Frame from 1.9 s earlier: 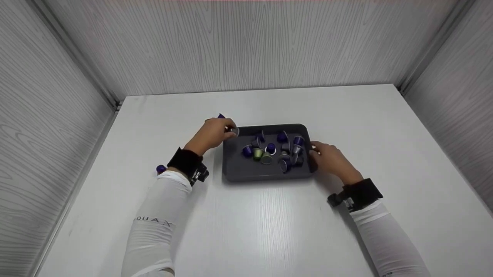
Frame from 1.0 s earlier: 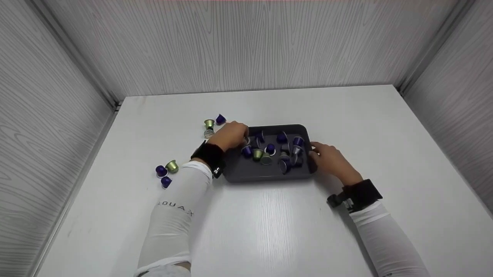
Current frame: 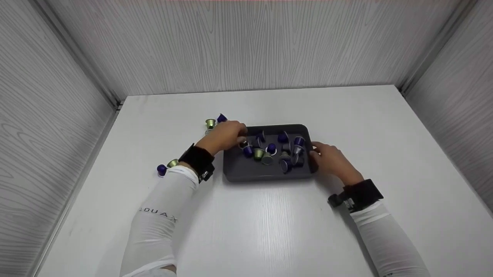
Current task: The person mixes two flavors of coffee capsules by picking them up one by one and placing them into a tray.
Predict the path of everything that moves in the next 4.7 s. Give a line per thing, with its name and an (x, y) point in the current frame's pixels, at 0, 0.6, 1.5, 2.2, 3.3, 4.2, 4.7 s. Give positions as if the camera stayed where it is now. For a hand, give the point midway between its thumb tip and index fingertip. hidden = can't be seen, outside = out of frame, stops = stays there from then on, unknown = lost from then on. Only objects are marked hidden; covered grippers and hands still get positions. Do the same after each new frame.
green coffee capsule: (173, 164) (173, 164) (173, 164) (173, 164) (175, 164) (192, 146) (211, 137)
left hand: (242, 133) (239, 131) (201, 140) (182, 157) (177, 163) (195, 144) (214, 136)

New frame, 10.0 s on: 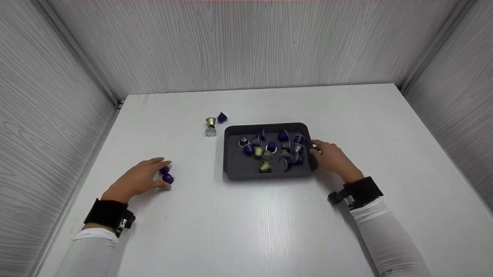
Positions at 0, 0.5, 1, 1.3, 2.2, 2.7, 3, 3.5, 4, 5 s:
purple coffee capsule: (163, 170) (159, 172) (158, 169) (162, 162) (190, 147) (215, 142) (228, 142) (246, 149) (252, 155) (256, 163)
left hand: (168, 170) (160, 170) (157, 167) (161, 160) (190, 147) (214, 142) (227, 141) (245, 146) (250, 152) (249, 156)

